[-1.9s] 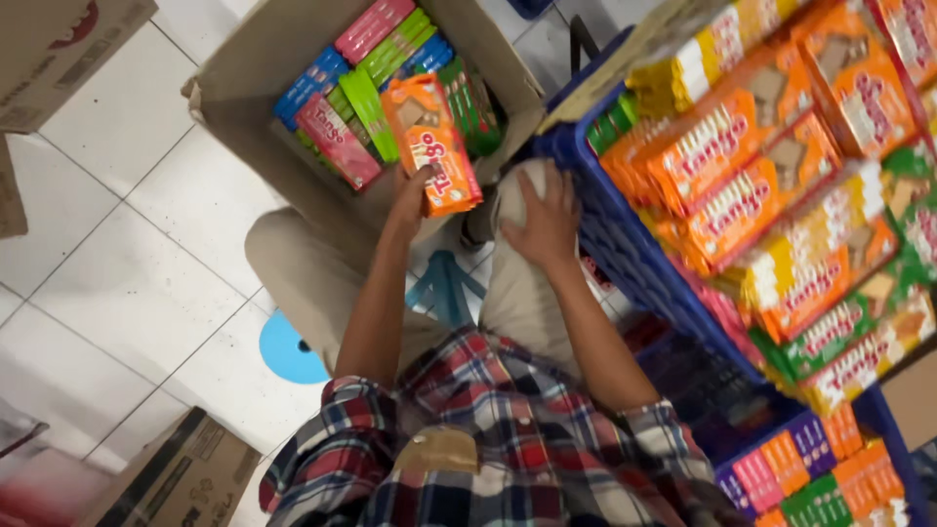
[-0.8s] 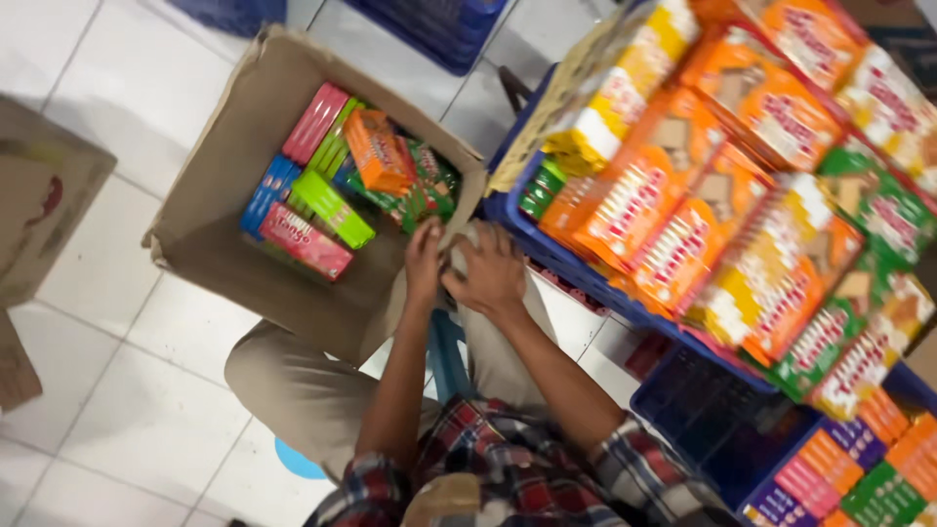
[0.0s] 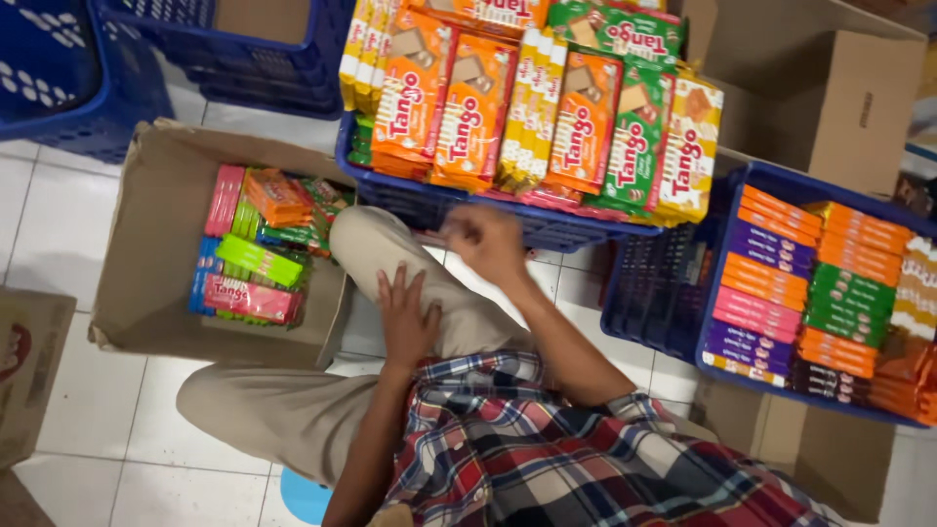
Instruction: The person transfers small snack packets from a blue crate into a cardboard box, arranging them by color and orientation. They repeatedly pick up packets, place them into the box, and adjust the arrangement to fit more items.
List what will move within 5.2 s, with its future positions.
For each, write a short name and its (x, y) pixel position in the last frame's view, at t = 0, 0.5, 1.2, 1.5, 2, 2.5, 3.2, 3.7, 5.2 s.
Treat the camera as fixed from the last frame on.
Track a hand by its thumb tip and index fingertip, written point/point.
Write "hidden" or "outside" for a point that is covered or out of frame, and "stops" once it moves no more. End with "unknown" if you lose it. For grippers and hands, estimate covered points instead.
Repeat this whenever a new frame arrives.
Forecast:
yellow and white Tango wafer stack: (533, 105) (531, 107) (507, 101) (328, 203) (251, 234) (294, 187) (304, 188) stops
left hand: (437, 303)/(423, 271) (437, 302)/(423, 271) (425, 254)/(416, 226) (342, 255)/(332, 225) (266, 241)/(264, 252) (325, 195)/(300, 207) (329, 261)/(330, 257) (428, 302)/(420, 280) (428, 301)/(421, 274)
right hand: (450, 229)/(446, 212) (501, 108)/(535, 53) (540, 103)/(549, 47) (353, 217)/(352, 159) (343, 265)/(334, 228) (333, 258)/(320, 221) (325, 262)/(318, 238) (400, 242)/(393, 221) (427, 167)/(465, 121)

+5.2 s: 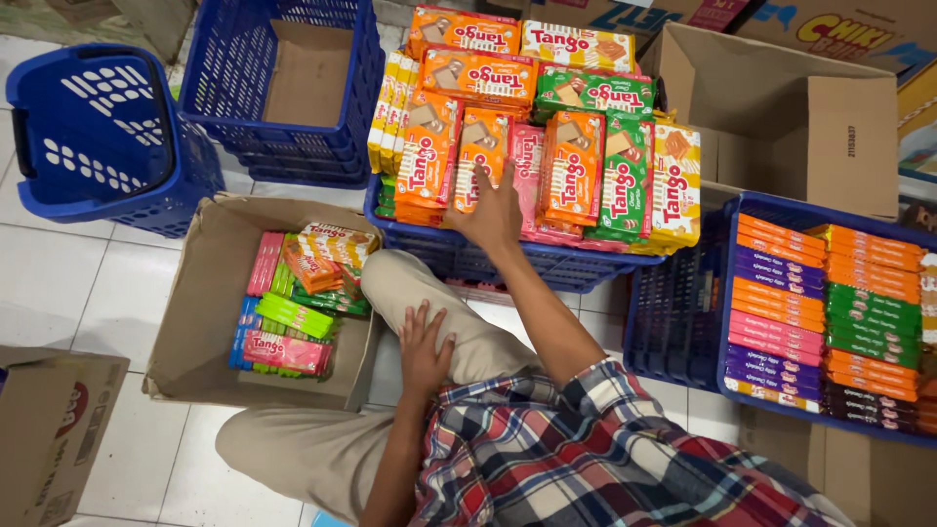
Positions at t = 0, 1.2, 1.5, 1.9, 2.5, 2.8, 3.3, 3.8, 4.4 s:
orange Tango wafer stack: (480, 158) (351, 270) (301, 302) (279, 284) (267, 288) stops
orange Tango wafer stack: (427, 146) (427, 146) (427, 146) (427, 146) (427, 146) (427, 146) (427, 148) (432, 150) (367, 285)
left hand: (453, 335)/(445, 310) (394, 310)/(361, 288) (322, 310)/(302, 317) (296, 281)/(275, 300) (339, 283)/(325, 282) (387, 322)/(371, 303) (447, 338)/(438, 312) (439, 341)/(431, 315) (370, 309)/(345, 300)
right hand: (447, 209)/(478, 169) (362, 320)/(345, 237) (368, 307)/(355, 269) (363, 299)/(359, 271) (361, 298)/(362, 271) (367, 280)/(358, 268) (393, 170)/(426, 117) (406, 163)/(464, 112) (374, 290)/(359, 253)

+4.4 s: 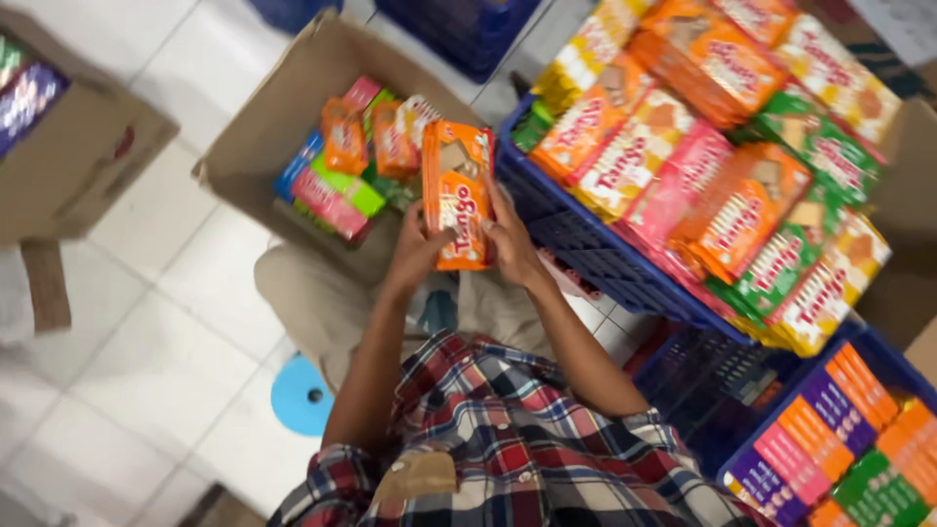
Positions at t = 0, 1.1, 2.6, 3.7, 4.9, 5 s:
yellow and white Tango wafer stack: (419, 116) (419, 116) (420, 119) (312, 165) (276, 158) (276, 158)
orange Tango wafer stack: (458, 195) (370, 117) stops
lime green wafer stack: (348, 186) (348, 186) (348, 186) (348, 186) (348, 186) (337, 170)
left hand: (457, 228)/(434, 200) (385, 152)/(367, 139) (355, 207)/(341, 195) (276, 195)/(257, 190) (290, 242)/(282, 228) (291, 240)/(283, 228)
right hand: (484, 221)/(486, 172) (443, 190)/(460, 168) (413, 150)/(447, 137) (312, 175)/(325, 153) (348, 217)/(346, 197) (350, 203)/(352, 183)

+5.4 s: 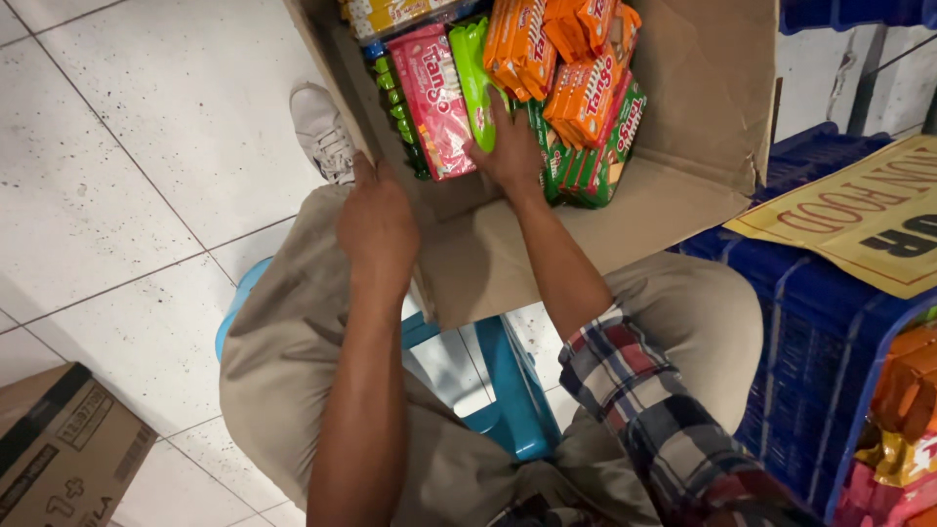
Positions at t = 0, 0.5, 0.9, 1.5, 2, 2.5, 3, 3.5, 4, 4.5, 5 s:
lime green wafer stack: (477, 85) (469, 188) (464, 199) (465, 185) (468, 182) (513, 176) stops
pink Tango wafer stack: (433, 102) (433, 102) (433, 102) (433, 102) (433, 102) (433, 102) (433, 102) (433, 102) (435, 105) (481, 176) (546, 251)
open cardboard box: (539, 124) (540, 145) (538, 151) (549, 147) (543, 139) (538, 150) (538, 147) (561, 159) (592, 132) (578, 172) (578, 172)
left hand: (389, 207)/(382, 171) (391, 202)/(381, 173) (391, 217)/(376, 173) (398, 199)/(388, 168) (402, 208)/(390, 178) (396, 218)/(390, 194) (385, 201)/(384, 162) (449, 226)/(441, 210) (448, 208)/(449, 203) (509, 187)/(422, 138) (555, 236)/(512, 217)
right hand: (469, 145)/(493, 86) (452, 214)/(491, 162) (431, 199)/(454, 182) (445, 218)/(438, 186) (449, 176)/(466, 162) (523, 183)/(532, 161) (578, 227)/(593, 212) (631, 214)/(695, 221) (418, 174)/(432, 111) (470, 212)/(501, 147) (497, 260)/(564, 212)

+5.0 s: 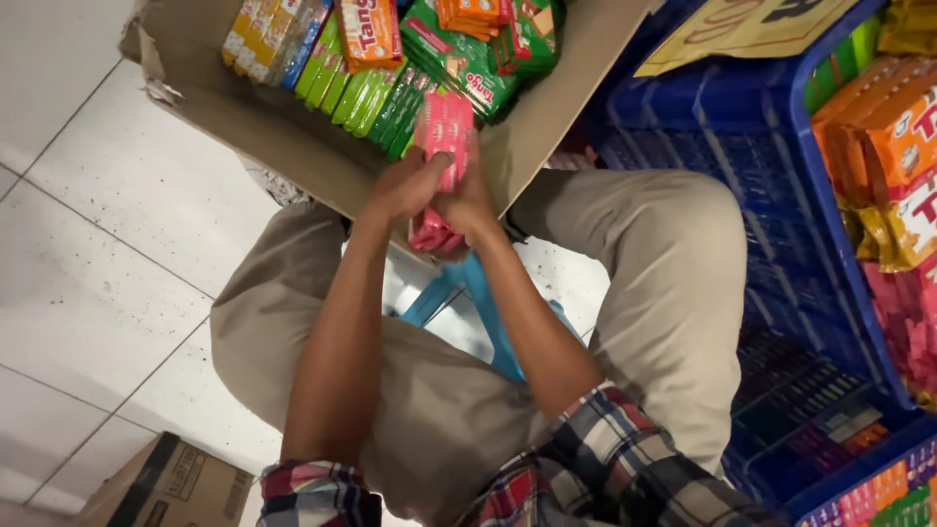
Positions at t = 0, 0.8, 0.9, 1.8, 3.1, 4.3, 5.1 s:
yellow and white Tango wafer stack: (266, 32) (266, 32) (266, 32) (266, 32) outside outside outside
orange Tango wafer stack: (369, 29) (369, 29) (369, 29) (369, 29) (369, 29) outside (401, 91)
pink Tango wafer stack: (442, 168) (470, 158) (467, 158) (474, 139) (450, 124) stops
open cardboard box: (392, 81) (394, 78) (394, 75) (406, 67) outside outside (441, 37)
left hand: (459, 155)/(430, 159) (388, 184)/(351, 158) (387, 186)/(352, 161) (395, 202)/(357, 168) (367, 124)/(352, 100) (380, 134)/(349, 115) (431, 138)/(376, 76)
right hand: (417, 200)/(469, 133) (446, 167)/(485, 152) (437, 174)/(481, 155) (430, 169)/(449, 137) (257, 6)/outside (353, 32)/outside (461, 83)/(452, 65)

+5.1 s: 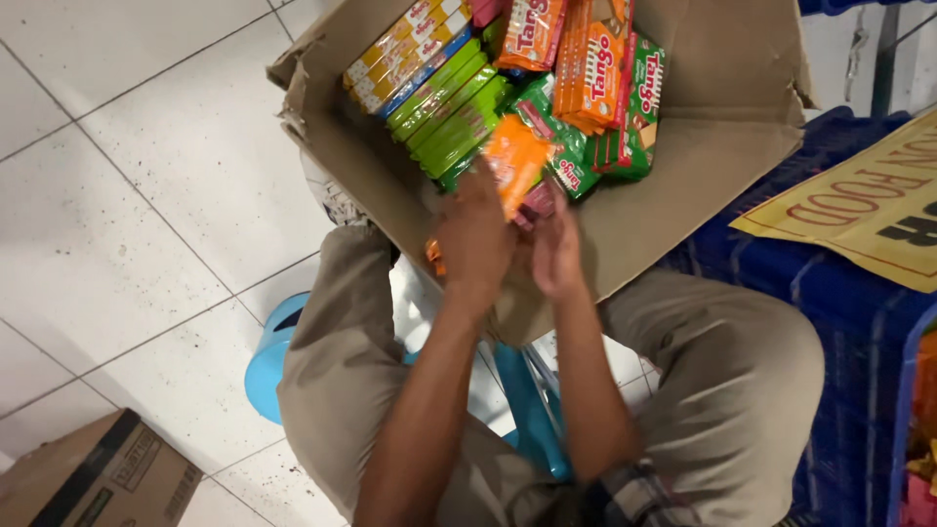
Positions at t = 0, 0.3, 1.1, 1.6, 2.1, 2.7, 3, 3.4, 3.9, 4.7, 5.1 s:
orange Tango wafer stack: (593, 62) (593, 62) (593, 62) (594, 57) (589, 92) (521, 164) (493, 157) (465, 131) (469, 131) (474, 117) (474, 117)
orange Tango wafer stack: (495, 183) (484, 161) (442, 81) stops
dark green Tango wafer stack: (556, 139) (556, 139) (556, 139) (556, 139) (556, 139) (556, 139) (556, 139) (556, 139) (556, 139) (550, 149) (489, 159)
open cardboard box: (542, 132) (542, 132) (544, 125) (539, 129) (539, 136) (534, 135) (534, 135) (532, 145) (535, 144) (532, 140) (522, 144)
left hand: (508, 232)/(476, 164) (534, 227)/(500, 158) (479, 239)/(443, 196) (492, 237)/(458, 193) (501, 236)/(480, 196) (518, 239)/(478, 179) (524, 239)/(495, 183) (468, 246)/(434, 197) (482, 249)/(450, 200) (493, 237)/(463, 189) (471, 239)/(432, 187)
right hand: (559, 197)/(548, 170) (489, 148)/(512, 148) (491, 88)/(526, 70) (564, 82)/(619, 31) (587, 100)/(613, 79) (545, 196)/(554, 173) (501, 150)/(529, 153) (445, 117)/(509, 124) (458, 112)/(512, 116) (531, 159)/(591, 114) (488, 166)/(516, 157)

